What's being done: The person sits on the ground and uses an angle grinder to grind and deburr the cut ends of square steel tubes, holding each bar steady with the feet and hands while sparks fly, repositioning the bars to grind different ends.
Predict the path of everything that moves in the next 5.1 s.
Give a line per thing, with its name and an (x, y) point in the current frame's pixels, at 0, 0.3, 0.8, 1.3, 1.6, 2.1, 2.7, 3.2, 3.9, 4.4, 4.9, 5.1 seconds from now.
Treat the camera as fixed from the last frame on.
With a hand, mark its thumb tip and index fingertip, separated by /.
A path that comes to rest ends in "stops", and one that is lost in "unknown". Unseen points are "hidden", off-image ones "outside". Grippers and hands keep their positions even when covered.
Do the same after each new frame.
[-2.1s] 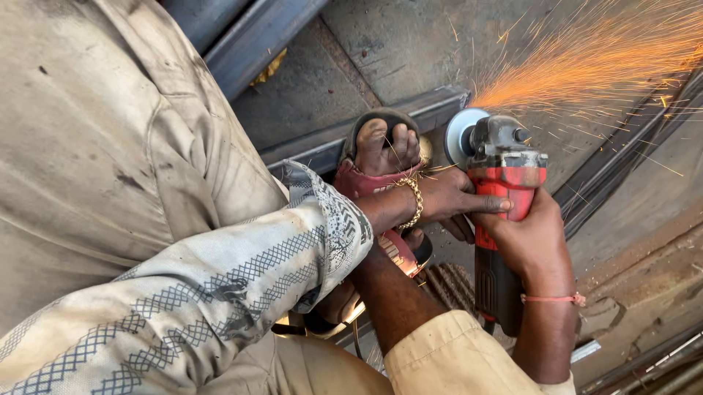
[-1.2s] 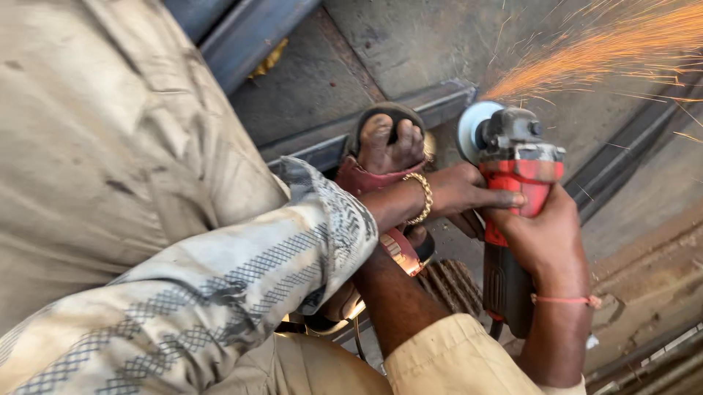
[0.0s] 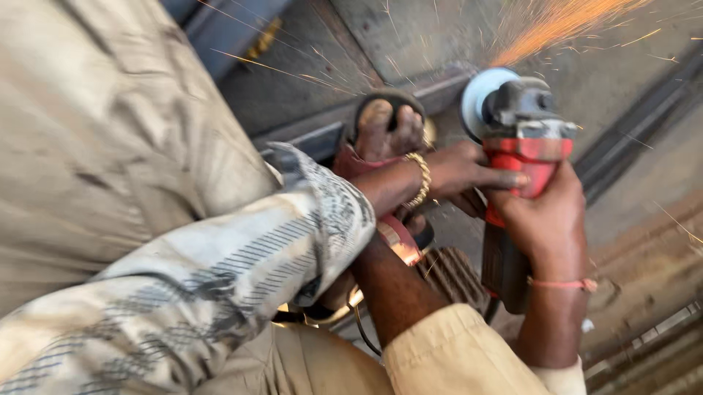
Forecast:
red and black angle grinder: (522, 170) (525, 166) (525, 170) (524, 173) (524, 176) (513, 172) (464, 174) (477, 132) (479, 156) (502, 142) (517, 133) (520, 130)
square steel tube: (326, 132) (326, 132) (326, 132) (326, 132) (326, 132) (326, 132) (326, 132) (288, 88) (312, 106) (311, 108) (314, 109) (319, 109)
left hand: (520, 182)/(514, 182) (519, 181)/(514, 180) (518, 178)/(506, 194) (517, 177)/(508, 193) (514, 180)/(511, 186) (503, 188)/(495, 186) (445, 170)/(432, 158) (283, 115)/(269, 68) (300, 117)/(299, 85) (307, 109)/(304, 87) (312, 101)/(308, 87) (314, 111)/(310, 88)
right hand: (497, 182)/(523, 154) (496, 183)/(529, 155) (490, 184)/(539, 157) (484, 187)/(537, 159) (485, 187)/(535, 159) (478, 189)/(512, 160) (444, 176)/(466, 156) (452, 142)/(476, 119) (454, 158)/(477, 132) (473, 148)/(496, 123) (490, 141)/(513, 115) (496, 145)/(514, 123)

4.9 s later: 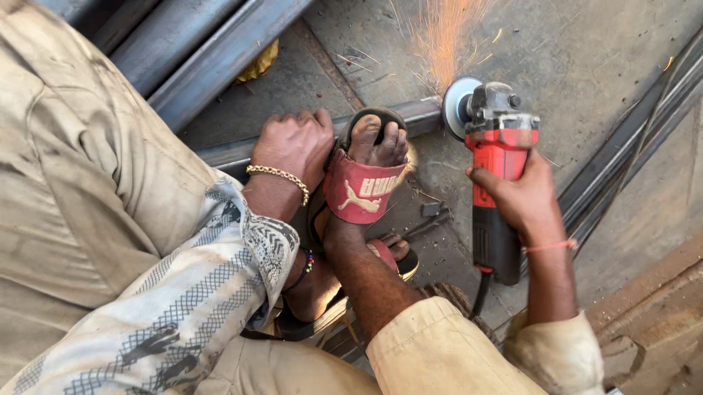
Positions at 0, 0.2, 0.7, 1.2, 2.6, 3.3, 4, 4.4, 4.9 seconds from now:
red and black angle grinder: (498, 165) (500, 163) (511, 177) (496, 188) (480, 200) (469, 194) (488, 171) (515, 168) (493, 171)
square steel tube: (313, 140) (318, 140) (317, 142) (316, 139) (322, 141) (304, 127) (310, 128) (318, 132) (318, 124)
left hand: (313, 139)/(310, 126) (314, 147)/(312, 127) (325, 139)/(321, 130) (321, 150)/(318, 123) (318, 159)/(315, 120) (303, 154)/(303, 100) (304, 143)/(307, 110) (317, 155)/(319, 113) (316, 163)/(317, 111)
right hand: (473, 172)/(492, 150) (479, 176)/(495, 158) (482, 185)/(506, 160) (468, 195)/(491, 174) (454, 206)/(476, 187) (447, 199)/(465, 179) (466, 182)/(487, 163) (485, 179)/(518, 155) (464, 181)/(492, 160)

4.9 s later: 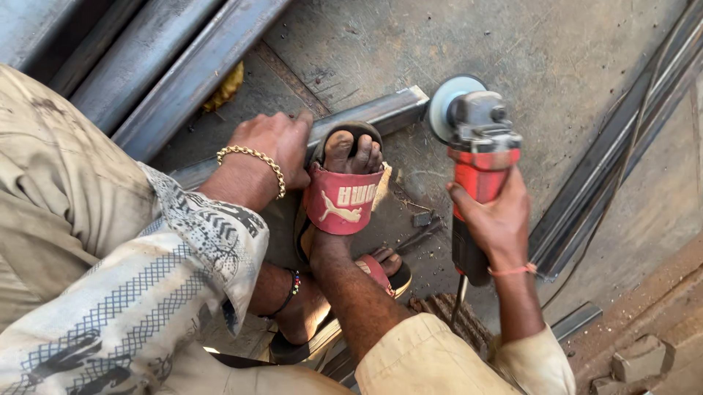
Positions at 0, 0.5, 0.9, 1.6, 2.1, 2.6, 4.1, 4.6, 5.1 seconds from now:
red and black angle grinder: (481, 176) (466, 178) (471, 197) (467, 230) (462, 220) (461, 198) (462, 199) (466, 198) (470, 196)
square steel tube: (297, 143) (288, 138) (293, 141) (286, 121) (287, 141) (296, 155) (303, 157) stops
left hand: (300, 181)/(298, 129) (298, 180)/(295, 132) (299, 177)/(295, 131) (284, 129)/(290, 86) (272, 166)/(273, 134) (283, 183)/(284, 150) (455, 214)/(457, 200) (458, 212)/(456, 200) (462, 208)/(465, 196)
right hand: (453, 188)/(480, 163) (441, 188)/(467, 167) (443, 204)/(468, 180) (443, 234)/(468, 220) (439, 223)/(463, 204) (436, 202)/(465, 181) (442, 204)/(483, 185) (442, 198)/(479, 179) (447, 196)/(484, 175)

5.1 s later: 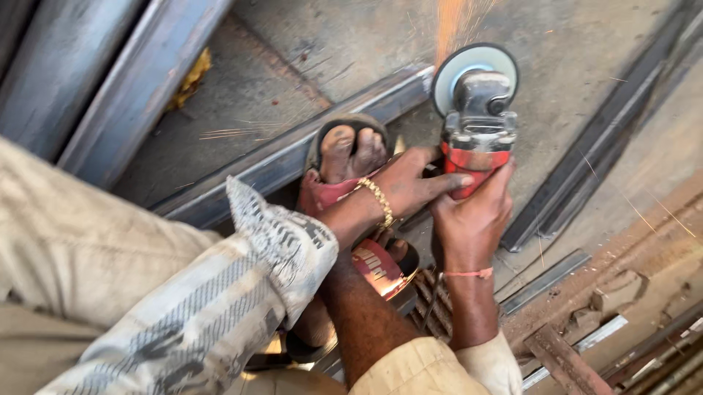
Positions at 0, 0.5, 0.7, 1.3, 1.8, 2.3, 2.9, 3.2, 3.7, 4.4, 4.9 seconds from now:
red and black angle grinder: (475, 168) (473, 173) (473, 173) (481, 170) (491, 166) (491, 163) (488, 175) (488, 173) (477, 181) (448, 192) (448, 165)
square steel tube: (289, 156) (289, 156) (289, 156) (289, 156) (289, 156) (289, 156) (289, 156) (289, 156) (289, 156) (289, 156) (234, 78)
left hand: (466, 182)/(468, 164) (467, 191)/(468, 175) (466, 191)/(467, 171) (471, 185)/(469, 173) (472, 177)/(474, 171) (476, 179)/(476, 172) (473, 179)/(469, 176) (472, 182)/(465, 182) (463, 193)/(459, 184) (259, 141)/(274, 81) (220, 106)/(220, 67)
right hand: (450, 170)/(491, 146) (450, 181)/(499, 151) (452, 181)/(496, 152) (455, 174)/(497, 147) (459, 169)/(497, 138) (464, 178)/(499, 142) (459, 181)/(482, 146) (459, 182)/(482, 150) (451, 190)/(477, 159) (424, 198)/(452, 180) (425, 174)/(451, 153)

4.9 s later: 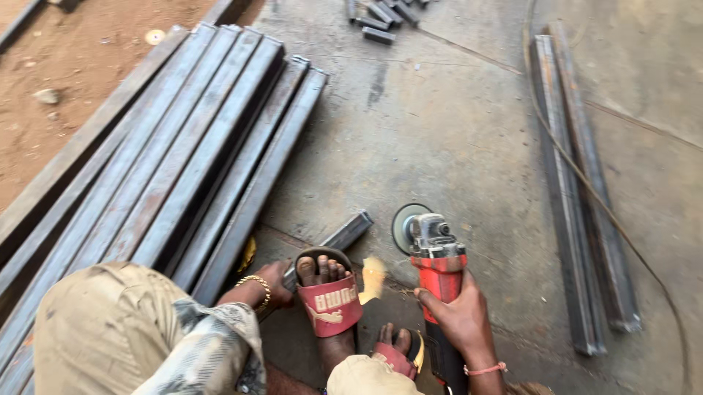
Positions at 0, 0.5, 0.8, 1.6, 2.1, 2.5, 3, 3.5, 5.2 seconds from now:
red and black angle grinder: (439, 281) (435, 278) (442, 280) (457, 282) (448, 281) (446, 302) (446, 312) (463, 283) hidden
square steel tube: (291, 276) (316, 267) (305, 290) stops
left hand: (289, 300)/(289, 277) (311, 290)/(313, 265) (444, 282)/(435, 301) (457, 286)/(468, 282) (448, 292)/(457, 295) (445, 311)/(445, 323) (434, 307)/(430, 314) (451, 324)/(446, 303) unknown
right hand: (420, 292)/(442, 272) (419, 292)/(441, 272) (434, 294)/(444, 269) (447, 297)/(454, 271) (435, 298)/(441, 269) (434, 316)/(449, 293) (444, 313)/(437, 312) (466, 279)/(454, 291) unknown

